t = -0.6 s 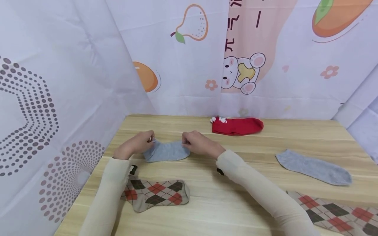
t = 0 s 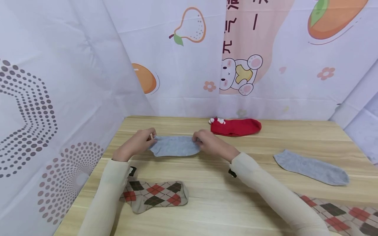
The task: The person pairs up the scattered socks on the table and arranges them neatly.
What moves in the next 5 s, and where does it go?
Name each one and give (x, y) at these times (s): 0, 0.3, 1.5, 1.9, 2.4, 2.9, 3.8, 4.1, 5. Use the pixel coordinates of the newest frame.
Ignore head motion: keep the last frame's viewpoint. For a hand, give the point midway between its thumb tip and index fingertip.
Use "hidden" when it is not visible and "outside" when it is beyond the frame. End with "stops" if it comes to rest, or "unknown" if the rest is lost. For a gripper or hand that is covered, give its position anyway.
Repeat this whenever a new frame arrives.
light gray ankle sock: (175, 146) (182, 147) (200, 151) (205, 153) (223, 156) (240, 157) (243, 159) (244, 161) (247, 169)
left hand: (153, 141) (159, 141) (174, 145) (179, 147) (188, 149) (202, 148) (207, 151) (208, 153) (209, 156)
right hand: (193, 143) (202, 144) (220, 148) (227, 149) (237, 149) (252, 150) (258, 154) (259, 156) (257, 159)

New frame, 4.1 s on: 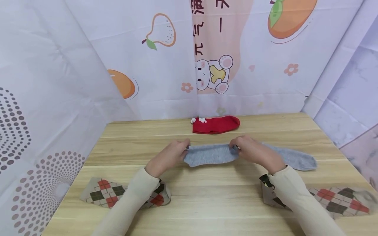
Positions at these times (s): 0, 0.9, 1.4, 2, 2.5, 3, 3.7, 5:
light gray ankle sock: (211, 155) (215, 162) (235, 166) stops
light gray ankle sock: (292, 159) (292, 159) (292, 159) (292, 159) (292, 159) (292, 159) (292, 157) (280, 151)
left hand: (187, 152) (188, 154) (198, 154) (229, 152) (242, 149) (253, 147) (267, 147) (257, 145)
right hand: (235, 150) (234, 153) (248, 152) (280, 146) (292, 147) (298, 149) (311, 153) unknown

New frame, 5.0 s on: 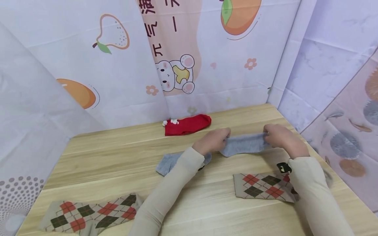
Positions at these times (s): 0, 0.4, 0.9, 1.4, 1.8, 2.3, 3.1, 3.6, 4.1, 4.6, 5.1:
light gray ankle sock: (245, 144) (243, 142) (242, 142) (242, 144) (240, 142) (239, 141) (217, 146) (203, 151) (192, 155) (184, 158) (172, 162)
left hand: (226, 141) (224, 138) (223, 139) (222, 141) (222, 141) (219, 139) (198, 144) (188, 149) (180, 152) (172, 155) (162, 159)

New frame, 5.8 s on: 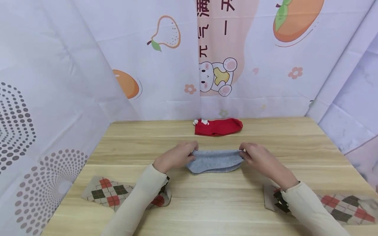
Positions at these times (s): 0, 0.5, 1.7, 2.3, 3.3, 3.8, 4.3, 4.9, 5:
light gray ankle sock: (215, 161) (214, 162) (215, 163) (213, 163) (213, 159) (215, 155) (215, 152) (216, 148) (216, 147)
left hand: (195, 157) (193, 159) (204, 179) (204, 180) (206, 177) (207, 172) (209, 167) (209, 162) (209, 160)
right hand: (240, 155) (241, 160) (225, 175) (225, 174) (224, 169) (225, 164) (226, 160) (226, 156) (226, 155)

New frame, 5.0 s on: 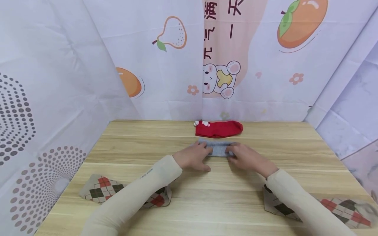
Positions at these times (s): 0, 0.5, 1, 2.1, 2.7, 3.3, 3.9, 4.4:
beige argyle sock: (115, 189) (115, 189) (115, 189) (115, 189) (115, 189) (119, 196) stops
left hand: (211, 162) (212, 158) (212, 156) (152, 176) (124, 191) (118, 194) (105, 192) (103, 187)
right hand: (227, 156) (227, 153) (227, 151) (194, 173) (170, 187) (164, 191) stops

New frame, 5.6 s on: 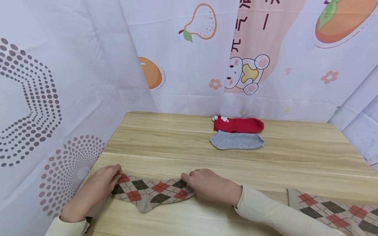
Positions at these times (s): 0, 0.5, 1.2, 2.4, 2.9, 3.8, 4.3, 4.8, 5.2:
beige argyle sock: (147, 191) (156, 187) (174, 181) (197, 173) (206, 171) (221, 167) (229, 165) (235, 163) (238, 163)
left hand: (117, 179) (120, 178) (135, 177) (158, 167) (166, 165) (183, 162) (192, 161) (199, 159) (202, 159)
right hand: (188, 186) (200, 181) (220, 175) (242, 166) (250, 163) (265, 158) (274, 154) (279, 154) (283, 156)

